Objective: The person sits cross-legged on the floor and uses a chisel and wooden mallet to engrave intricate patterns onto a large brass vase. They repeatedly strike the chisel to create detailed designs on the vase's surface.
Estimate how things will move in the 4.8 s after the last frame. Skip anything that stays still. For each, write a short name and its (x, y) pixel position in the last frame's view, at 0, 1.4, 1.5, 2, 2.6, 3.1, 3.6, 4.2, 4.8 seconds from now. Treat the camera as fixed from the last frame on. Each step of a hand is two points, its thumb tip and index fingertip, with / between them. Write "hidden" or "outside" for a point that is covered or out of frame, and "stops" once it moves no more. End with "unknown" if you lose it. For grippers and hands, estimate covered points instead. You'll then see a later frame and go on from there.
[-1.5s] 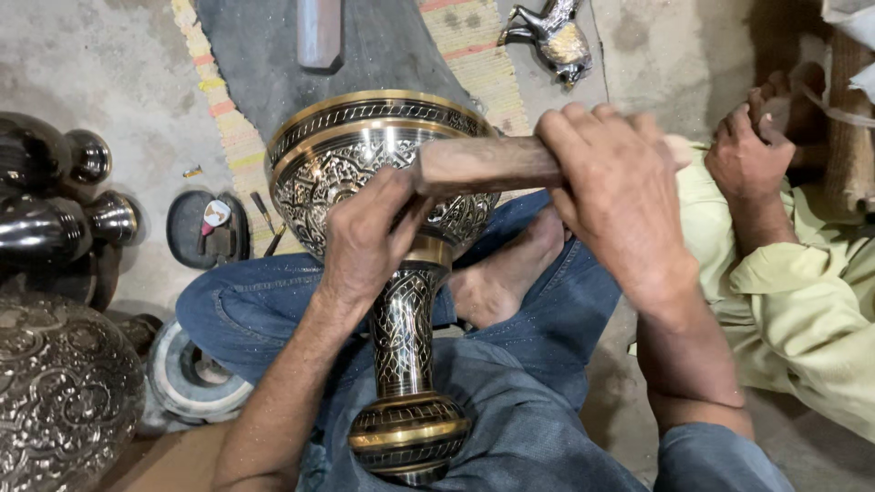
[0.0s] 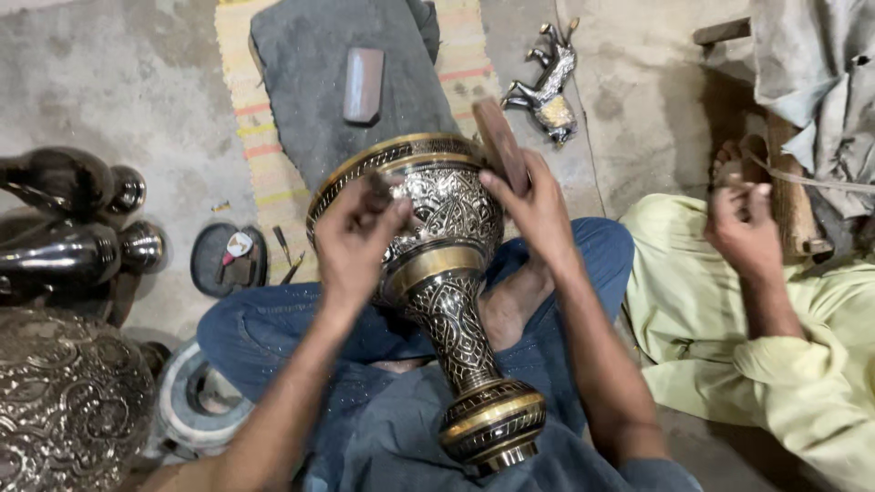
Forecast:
wooden mallet stick: (517, 175) (568, 203) (576, 192) (571, 200) (570, 187) (568, 170) (557, 159) (556, 145) (546, 145)
small dark metal chisel: (375, 195) (485, 183) (490, 183) (489, 178) (482, 174) (477, 162) (462, 161) (455, 162) (439, 165)
left hand: (404, 204)/(399, 180) (470, 204)/(493, 183) (476, 204)/(494, 176) (475, 202)/(489, 171) (472, 197)/(487, 163) (468, 192)/(474, 157) (460, 187)/(465, 150) (454, 188)/(455, 152) (446, 188)/(440, 156)
right hand: (485, 176)/(506, 162) (563, 207)/(583, 189) (558, 203)/(584, 191) (565, 207)/(586, 192) (563, 202)/(583, 180) (557, 189)/(579, 159) (560, 181)/(575, 150) (551, 164)/(568, 139) (548, 165)/(554, 125)

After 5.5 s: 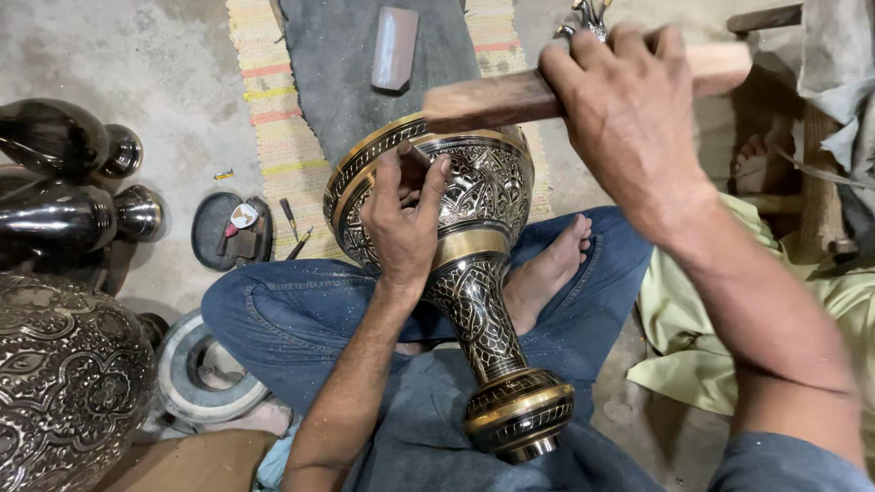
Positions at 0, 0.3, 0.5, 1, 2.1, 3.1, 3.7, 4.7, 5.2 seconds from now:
large engraved black and brass vase: (458, 243) (458, 243) (458, 243) (458, 243) (458, 243) (458, 243) (458, 243) (431, 270) (403, 285)
wooden mallet stick: (581, 87) (576, 87) (598, 93) (569, 104) (592, 106) (599, 108) (570, 109) (552, 216) (477, 110)
small dark metal chisel: (414, 161) (414, 187) (415, 207) (414, 206) (423, 191) (434, 178) (444, 163) (269, 216) (345, 132)
left hand: (441, 167)/(415, 146) (445, 176)/(426, 167) (446, 187)/(422, 167) (445, 186)/(421, 172) (450, 181)/(428, 153) (465, 175)/(443, 153) (470, 174)/(455, 157) (287, 214)/(271, 191) (360, 158)/(354, 122)
right hand: (579, 77)/(573, 68) (571, 89)/(571, 72) (573, 103)/(562, 87) (546, 105)/(544, 88) (564, 100)/(566, 89) (572, 114)/(576, 81) (563, 122)/(565, 80) (523, 233)/(542, 207) (485, 147)/(474, 95)

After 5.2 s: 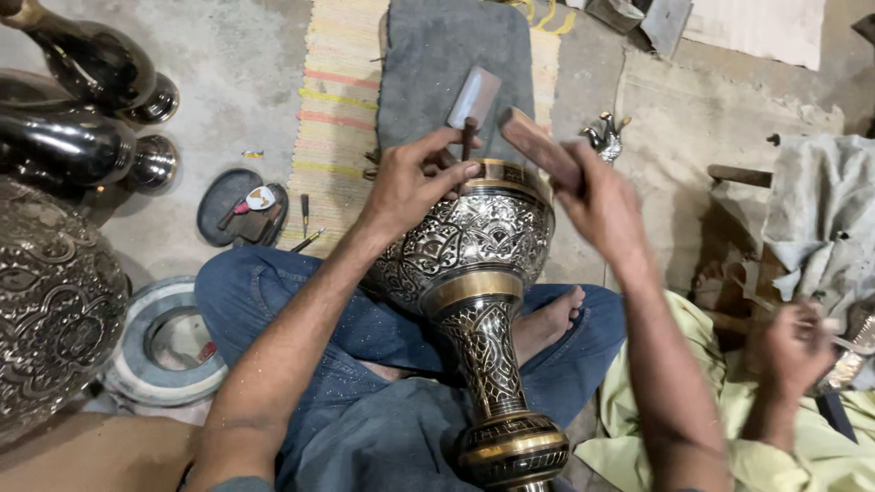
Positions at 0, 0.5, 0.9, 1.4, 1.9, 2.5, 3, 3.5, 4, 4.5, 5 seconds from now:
wooden mallet stick: (561, 164) (570, 96) (579, 107) (576, 121) (587, 117) (590, 116) (572, 138) (593, 109) (582, 137) (583, 132) (570, 142)
small dark metal chisel: (466, 145) (479, 145) (488, 147) (492, 147) (490, 150) (488, 150) (486, 158) stops
left hand: (473, 168)/(474, 140) (481, 174)/(476, 148) (488, 177)/(484, 148) (485, 180)/(482, 159) (486, 182)/(485, 155) (485, 180)/(489, 163) (482, 188)/(482, 167) (481, 187)/(486, 165) (485, 189)/(487, 158) (479, 193)/(482, 166) (476, 195)/(475, 169)
right hand: (556, 193)/(564, 153) (574, 131)/(583, 102) (582, 142)/(590, 109) (579, 154)/(584, 118) (581, 153)/(590, 122) (581, 153)/(589, 125) (579, 159)/(581, 121) (588, 156)/(592, 117) (588, 163)/(597, 130) (585, 163)/(591, 130) (578, 166)/(593, 131)

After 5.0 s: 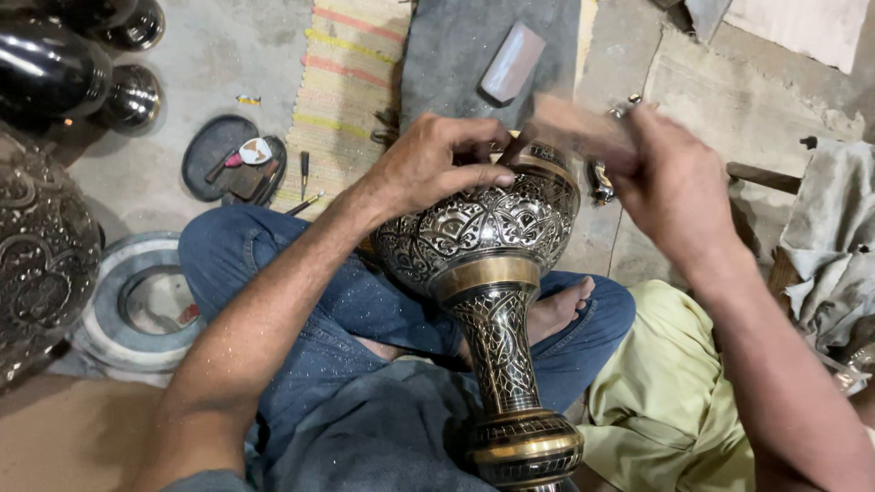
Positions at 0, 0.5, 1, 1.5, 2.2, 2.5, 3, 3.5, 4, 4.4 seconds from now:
wooden mallet stick: (608, 139) (611, 141) (609, 153) (586, 211) (606, 233) (640, 167) (676, 109) (679, 142) (665, 132) (660, 146)
small dark metal chisel: (511, 150) (506, 155) (384, 143) (337, 158) (453, 89) (577, 142) (576, 143) (569, 150) stops
left hand: (499, 185)/(499, 156) (501, 184)/(511, 151) (409, 154)/(411, 133) (347, 165)/(344, 164) (474, 107)/(461, 94) (584, 164)/(574, 136) (580, 166)/(569, 143) (571, 171)/(563, 146) (570, 172)/(565, 144) (575, 174)/(567, 153)
right hand: (612, 167)/(636, 131) (613, 166)/(630, 134) (587, 187)/(616, 143) (569, 198)/(563, 207) (583, 229)/(590, 225) (621, 187)/(656, 153) (658, 140)/(682, 117) (663, 151)/(683, 118) (662, 156)/(683, 127) (653, 159)/(669, 132)

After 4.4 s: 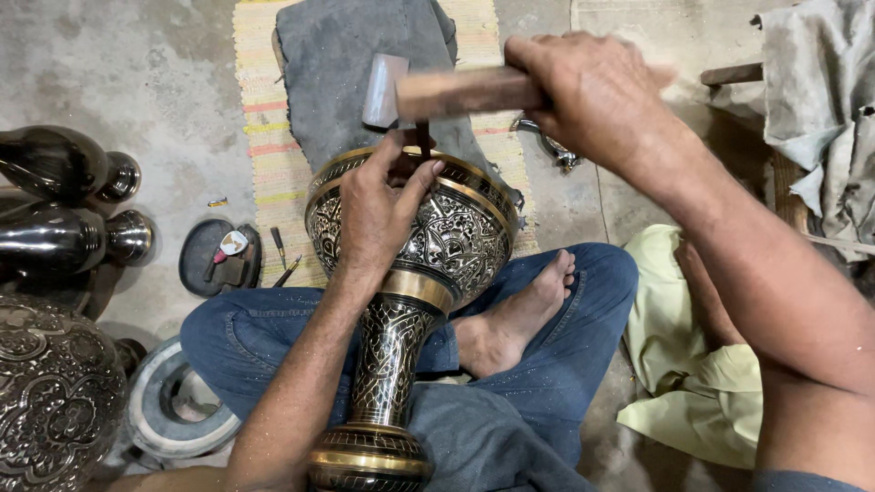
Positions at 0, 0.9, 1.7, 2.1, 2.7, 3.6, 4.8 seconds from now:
wooden mallet stick: (526, 87) (525, 98) (517, 89) (514, 89) (521, 86) (542, 135) (546, 219)
small dark metal chisel: (424, 144) (426, 146) (427, 143) (428, 147) (435, 149) (437, 170) (290, 178)
left hand: (435, 161)/(422, 144) (441, 164)/(422, 149) (442, 167)/(422, 150) (441, 168)/(426, 148) (444, 176)/(431, 147) (441, 184)/(431, 161) (299, 185)/(307, 182)
right hand: (530, 103)/(524, 69) (528, 112)/(528, 76) (527, 111)/(535, 81) (529, 109)/(531, 77) (529, 122)/(534, 75) (549, 142)/(550, 106) (527, 216)/(528, 204)

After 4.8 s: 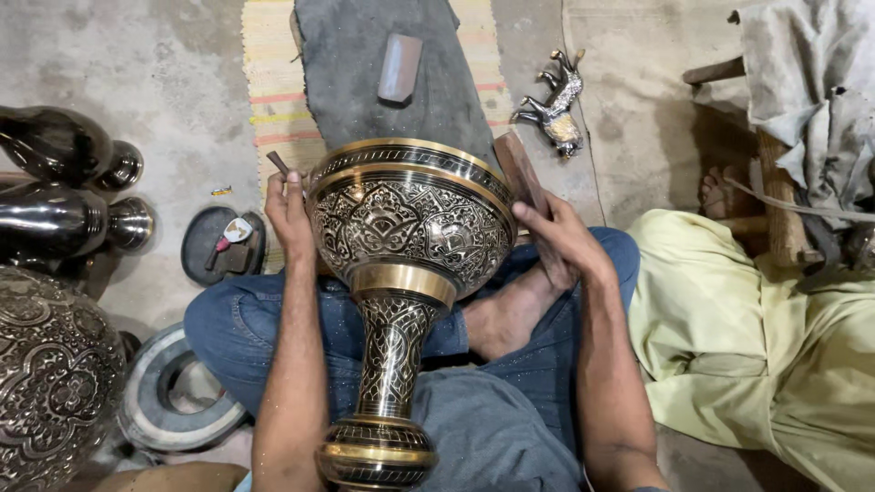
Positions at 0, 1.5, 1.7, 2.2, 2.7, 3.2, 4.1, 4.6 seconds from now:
large engraved black and brass vase: (405, 273) (398, 257) stops
wooden mallet stick: (533, 205) (507, 188) (512, 156) (519, 112) (541, 100) (520, 132) (526, 114) (513, 133)
small dark metal chisel: (283, 169) (401, 144) (405, 136) (424, 143) (434, 139) (427, 152) (422, 151) (422, 158)
left hand: (292, 175)/(300, 174) (410, 169)/(409, 128) (413, 165)/(414, 125) (423, 172)/(427, 135) (430, 170)/(432, 140) (428, 175)/(431, 143) (424, 178)/(424, 142) (424, 184)/(427, 154)
right hand: (515, 201)/(516, 192) (512, 223)/(523, 182) (521, 195)/(529, 152) (515, 125)/(531, 90) (531, 142)/(552, 113) (527, 146)/(542, 114) (523, 151)/(546, 119) (532, 148)/(542, 118)

